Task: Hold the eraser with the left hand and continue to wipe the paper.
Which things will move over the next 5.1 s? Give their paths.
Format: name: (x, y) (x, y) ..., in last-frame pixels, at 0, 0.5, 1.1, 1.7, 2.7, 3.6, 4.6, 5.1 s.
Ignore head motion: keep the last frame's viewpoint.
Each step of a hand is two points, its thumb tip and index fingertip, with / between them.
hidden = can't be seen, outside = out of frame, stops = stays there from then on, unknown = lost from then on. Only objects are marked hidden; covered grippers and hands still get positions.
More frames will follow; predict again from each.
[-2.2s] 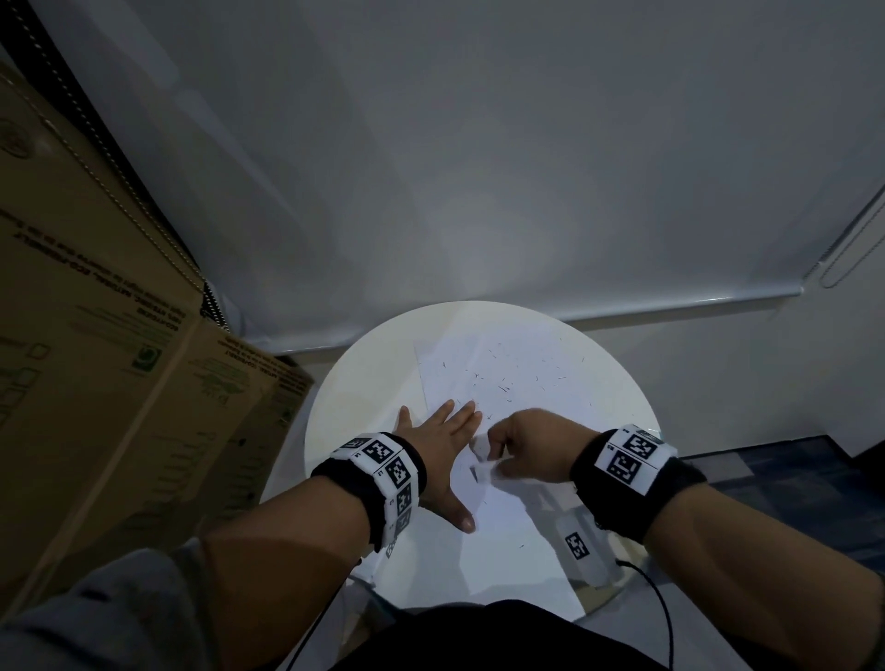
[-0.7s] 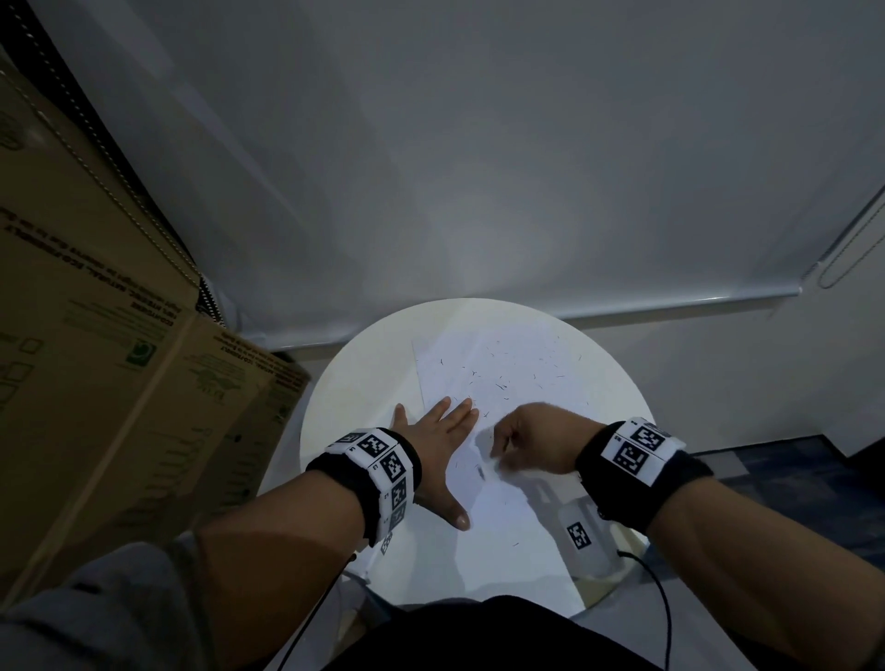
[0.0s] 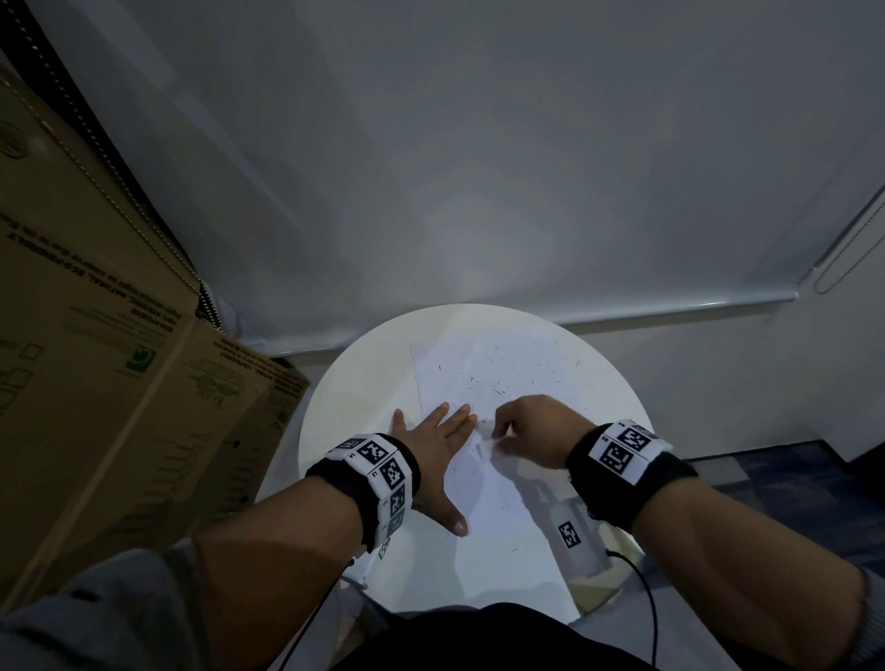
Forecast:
small white eraser: (491, 447) (502, 441) (508, 430) (495, 475) (518, 448) (524, 425) (505, 457) (491, 505)
left hand: (460, 531)/(472, 416) (461, 530)/(475, 415) (473, 500)/(477, 406) (471, 501)/(480, 403) (470, 501)/(480, 405) (470, 500)/(480, 404) (469, 504)/(478, 406) (466, 510)/(480, 405)
right hand: (495, 444)/(494, 438) (512, 441)/(513, 438) (513, 423)/(520, 421) (504, 475)/(511, 471) (531, 452)/(528, 446) (530, 424)/(531, 420) (513, 458)/(508, 451) (497, 499)/(498, 498)

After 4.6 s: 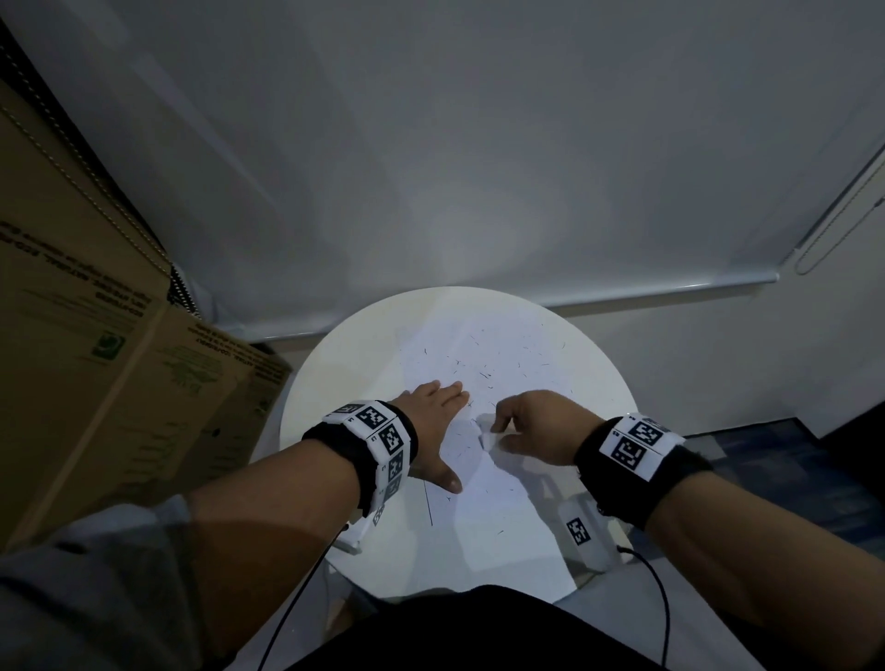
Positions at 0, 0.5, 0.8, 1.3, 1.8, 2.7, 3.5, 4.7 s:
small white eraser: (491, 440) (477, 488) (474, 474) (459, 463) (490, 444) (496, 456) (492, 490) (507, 471)
left hand: (455, 487)/(464, 390) (452, 493)/(466, 388) (452, 493)/(465, 388) (452, 494)/(465, 388) (453, 494)/(466, 388) (475, 502)/(487, 397) stops
right hand: (499, 441)/(494, 434) (483, 482)/(484, 480) (483, 469)/(482, 467) (461, 461)/(471, 457) (497, 437)/(497, 431) (507, 453)/(505, 447) (497, 485)/(495, 476) (516, 461)/(519, 460)

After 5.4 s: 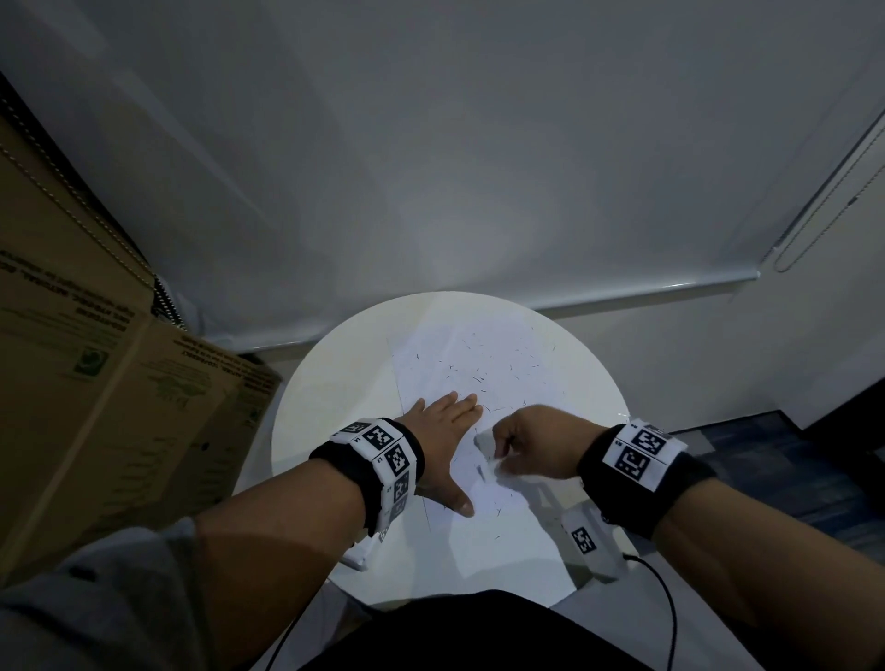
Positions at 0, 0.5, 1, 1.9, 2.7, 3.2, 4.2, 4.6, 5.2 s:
small white eraser: (489, 470) (512, 419) (505, 438) (515, 413) (512, 444) (517, 425) (525, 435) (521, 427) (506, 453)
left hand: (471, 507)/(481, 401) (473, 499)/(480, 401) (473, 487)/(492, 395) stops
right hand: (494, 461)/(499, 456) (519, 414)/(525, 410) (513, 437)/(513, 430) (522, 407)/(524, 404) (518, 437)/(518, 434) (525, 422)/(525, 418) (532, 431)/(531, 425) (527, 420)/(526, 417) (515, 443)/(514, 439)

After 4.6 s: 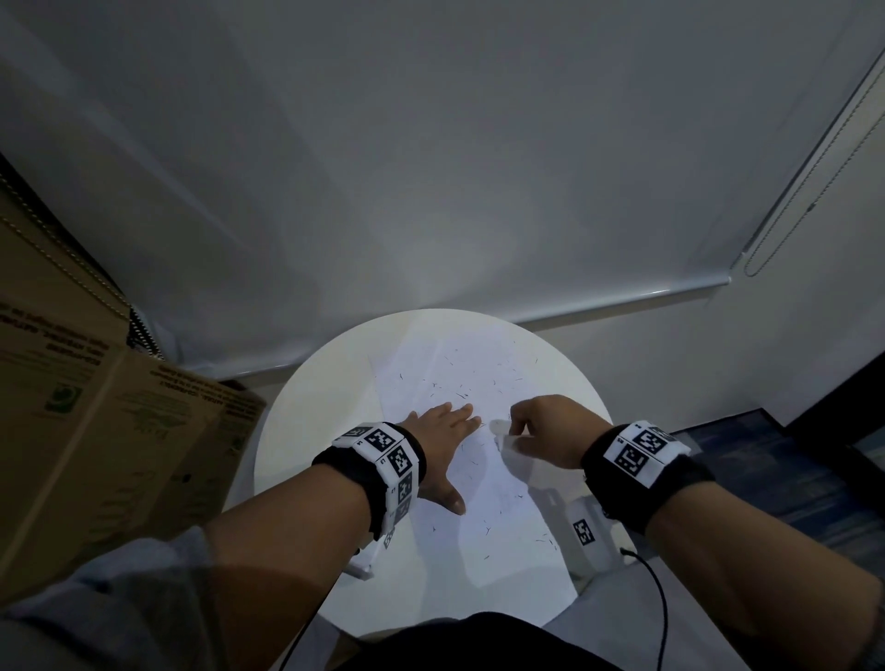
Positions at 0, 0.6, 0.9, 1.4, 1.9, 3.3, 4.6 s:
small white eraser: (506, 443) (492, 470) (492, 489) (484, 456) (496, 435) (475, 437) (472, 461)
white sheet of paper: (473, 470) (473, 470) (473, 470) (473, 470) (473, 470) (451, 469) (450, 470)
left hand: (460, 507)/(476, 413) (461, 507)/(477, 412) (461, 508)/(476, 414) (461, 507)/(478, 414) (461, 506)/(476, 413) (453, 506)/(457, 411) (453, 504)/(454, 409)
right hand: (511, 435)/(511, 433) (501, 460)/(499, 456) (495, 486)/(500, 483) (493, 451)/(492, 447) (502, 429)/(502, 426) (482, 438)/(477, 431) (480, 454)/(478, 445)

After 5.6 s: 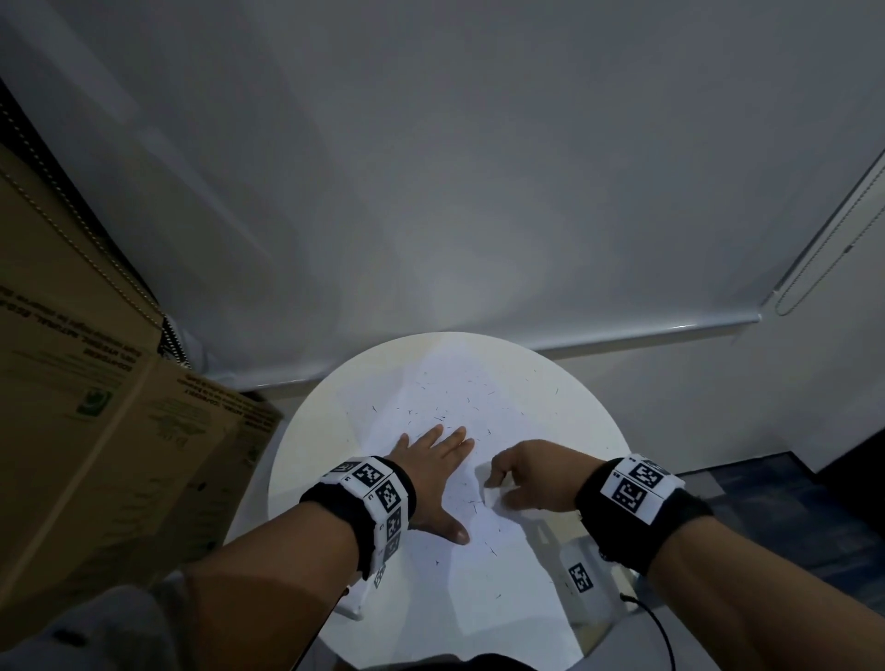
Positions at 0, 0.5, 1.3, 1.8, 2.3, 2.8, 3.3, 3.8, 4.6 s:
small white eraser: (494, 495) (514, 442) (493, 466) (490, 505) (491, 476) (505, 520) (494, 493) (502, 518) (489, 489)
right hand: (502, 495)/(488, 481) (517, 441)/(514, 433) (500, 467)/(500, 460) (498, 497)/(495, 491) (497, 471)/(492, 464) (507, 519)/(513, 516) (501, 489)/(498, 483) (498, 517)/(507, 512) (494, 486)/(492, 478)

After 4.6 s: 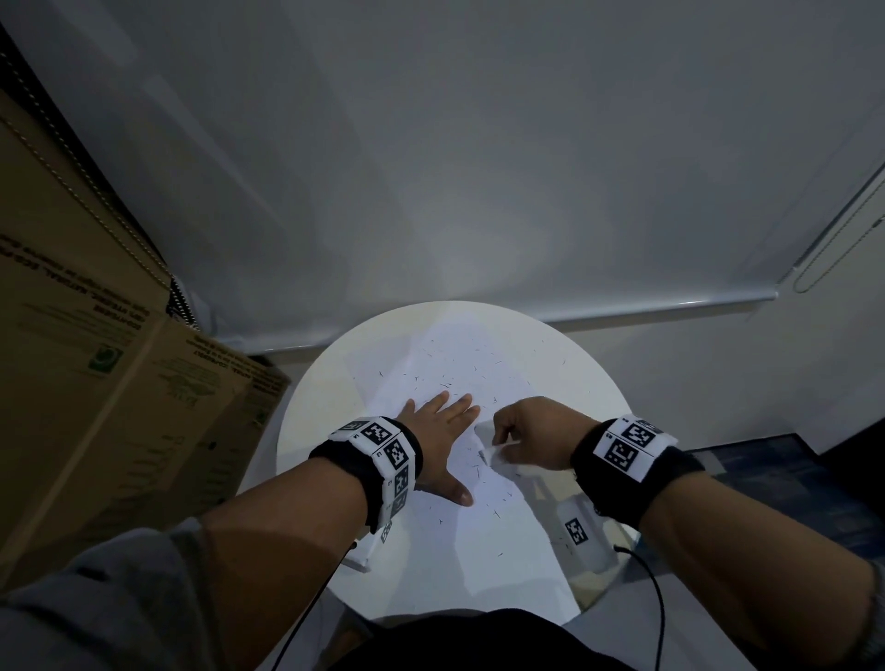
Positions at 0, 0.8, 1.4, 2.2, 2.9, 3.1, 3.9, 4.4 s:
small white eraser: (492, 454) (490, 496) (499, 436) (511, 483) (511, 477) (507, 444) (509, 482) (500, 439)
left hand: (468, 498)/(476, 404) (464, 509)/(476, 405) (459, 515)/(477, 404) (459, 516)/(476, 404) (486, 488)/(496, 407) (486, 490)/(503, 410) (482, 496)/(498, 410) (483, 498)/(501, 413)
right hand: (498, 451)/(496, 444) (494, 492)/(495, 492) (506, 437)/(504, 429) (511, 482)/(516, 476) (514, 472)/(520, 468) (514, 445)/(511, 437) (512, 481)/(513, 478) (507, 440)/(506, 433)

